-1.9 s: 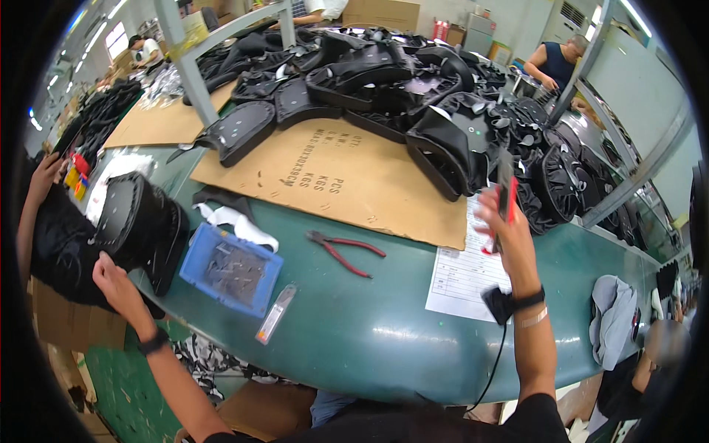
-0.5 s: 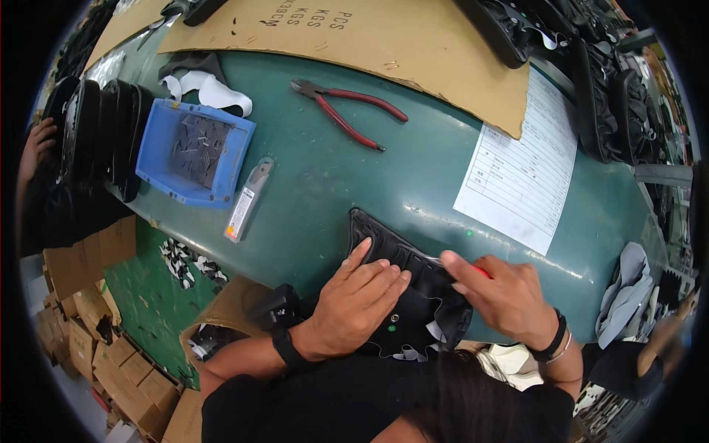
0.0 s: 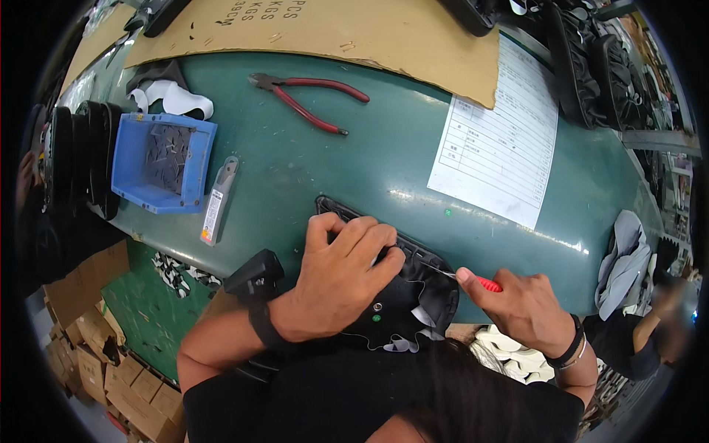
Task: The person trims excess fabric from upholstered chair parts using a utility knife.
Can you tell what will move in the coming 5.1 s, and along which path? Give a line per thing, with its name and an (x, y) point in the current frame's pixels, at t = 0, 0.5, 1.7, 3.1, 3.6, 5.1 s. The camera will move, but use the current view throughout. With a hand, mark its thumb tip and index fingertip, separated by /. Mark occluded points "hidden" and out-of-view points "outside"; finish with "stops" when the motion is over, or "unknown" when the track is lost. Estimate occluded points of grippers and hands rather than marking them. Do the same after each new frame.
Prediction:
red utility knife: (479, 281) (482, 308) (466, 291) (481, 307) (467, 285) (439, 291)
black upholstered chair part: (388, 282) (409, 276) (387, 276) (395, 263) (369, 252) (326, 245)
left hand: (381, 270)/(393, 251) (404, 332)/(369, 308) (433, 263)/(415, 260) (438, 275)/(420, 271) (442, 270)/(422, 266) (397, 287)/(371, 275)
right hand: (492, 299)/(457, 273) (485, 326)/(466, 293) (464, 313)/(468, 272) (482, 318)/(475, 286) (471, 310)/(471, 271) (456, 313)/(445, 273)

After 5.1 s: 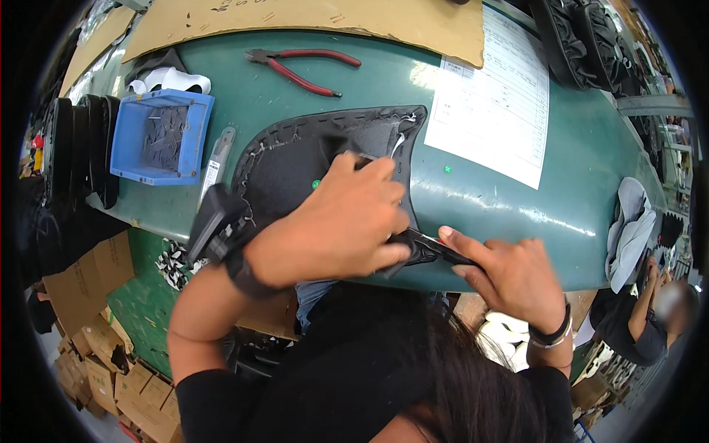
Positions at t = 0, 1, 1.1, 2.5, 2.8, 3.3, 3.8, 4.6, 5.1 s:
red utility knife: (449, 253) (446, 231) (447, 231) outside (429, 203) (540, 76) (514, 242) (475, 290) (469, 236)
black upholstered chair part: (327, 183) (335, 178) (339, 176) outside stops
black upholstered chair part: hidden outside outside outside (424, 87) (472, 117) (372, 214) (364, 205) (375, 215)
black and white fabric offcut: (360, 150) (375, 164) (369, 147) (256, 280) hidden hidden hidden hidden hidden
left hand: (405, 244)/(377, 230) (400, 276)/(370, 262) (373, 242)/(350, 247) (276, 270)/(275, 246) (351, 180)/(318, 144) (384, 110)/(384, 83) (415, 278)/(445, 235) (407, 269)/(422, 252) (418, 234)/(399, 221)
right hand: (468, 276)/(453, 232) (454, 259)/(449, 209) (449, 263)/(452, 211) outside (422, 225)/(425, 194) (529, 86)/(527, 70) (502, 261)/(506, 231) (484, 314)/(469, 269) (484, 257)/(459, 214)

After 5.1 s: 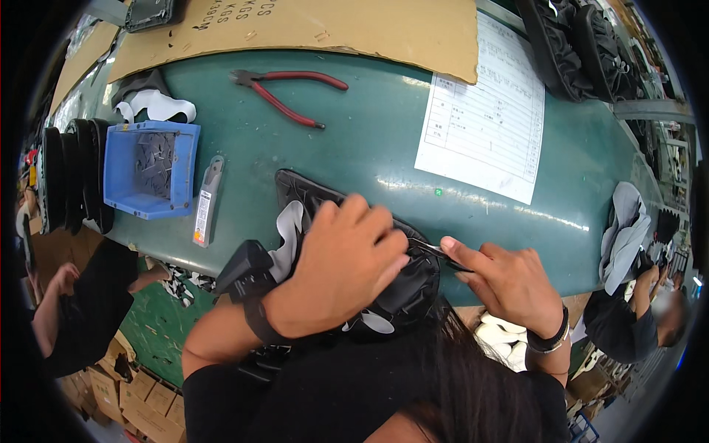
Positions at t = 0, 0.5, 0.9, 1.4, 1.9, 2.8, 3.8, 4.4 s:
red utility knife: (454, 258) (459, 308) (449, 252) (470, 246) (451, 279) (432, 228) (458, 277) (453, 251)
black upholstered chair part: (354, 260) (360, 271) (338, 277) (309, 271) (327, 265) (316, 271) (337, 265) (347, 261)
left hand: (403, 260)/(384, 249) (354, 211)/(320, 236) (394, 223)/(375, 219) (370, 242)/(344, 247) (301, 253)/(286, 250) (366, 223)/(344, 223) (412, 264)/(396, 259) (408, 226)/(388, 227)
right hand: (470, 277)/(444, 238) (457, 320)/(453, 278) (451, 274)/(446, 228) (463, 266)/(452, 221) (450, 293)/(446, 248) (453, 247)/(423, 206) (472, 294)/(455, 262) (461, 275)/(457, 235)

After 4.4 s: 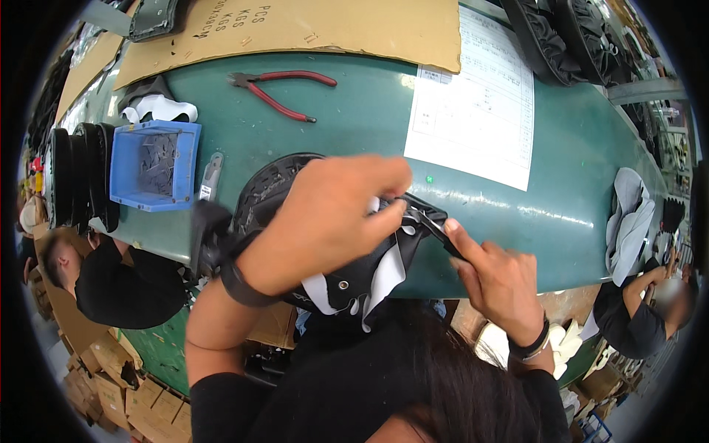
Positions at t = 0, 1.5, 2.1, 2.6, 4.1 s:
red utility knife: (449, 240) (422, 260) (451, 241) (433, 278) (414, 260)
black upholstered chair part: (332, 238) (324, 234) (330, 276) (335, 262) (324, 258)
black and white fabric offcut: hidden (350, 259) (343, 290) (311, 263) (283, 267)
left hand: (399, 212)/(379, 213) (354, 214)/(324, 220) (344, 259)/(333, 269) (304, 245)/(283, 251) (144, 261)/(176, 260)
right hand: (459, 266)/(452, 223) (431, 279)/(414, 235) (465, 256)/(441, 223) (434, 290)/(429, 251) (422, 281)/(407, 239)

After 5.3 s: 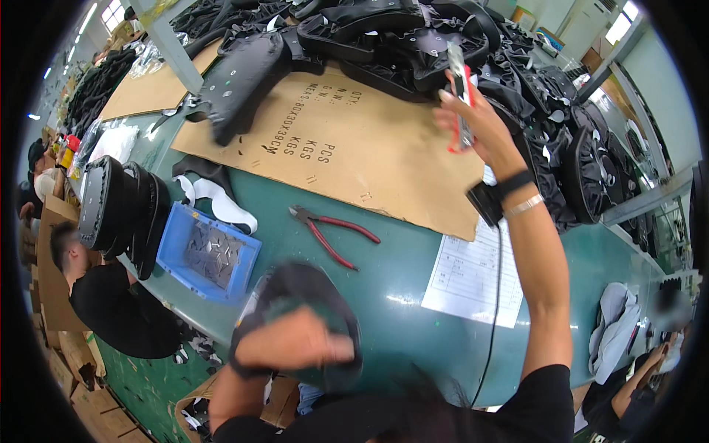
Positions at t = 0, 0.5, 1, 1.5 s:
red utility knife: (461, 105) (455, 278) (437, 395) (465, 371)
black upholstered chair part: hidden (434, 193) (374, 336) (387, 367)
black and white fabric offcut: (299, 316) (309, 331) hidden hidden
left hand: (342, 359)/(326, 353) (325, 336)/(315, 334) (285, 373)/(281, 353) (370, 377)/(383, 353)
right hand: (443, 95)/(447, 78) (423, 288)/(432, 257) (404, 407)/(405, 377) (457, 382)/(459, 353)

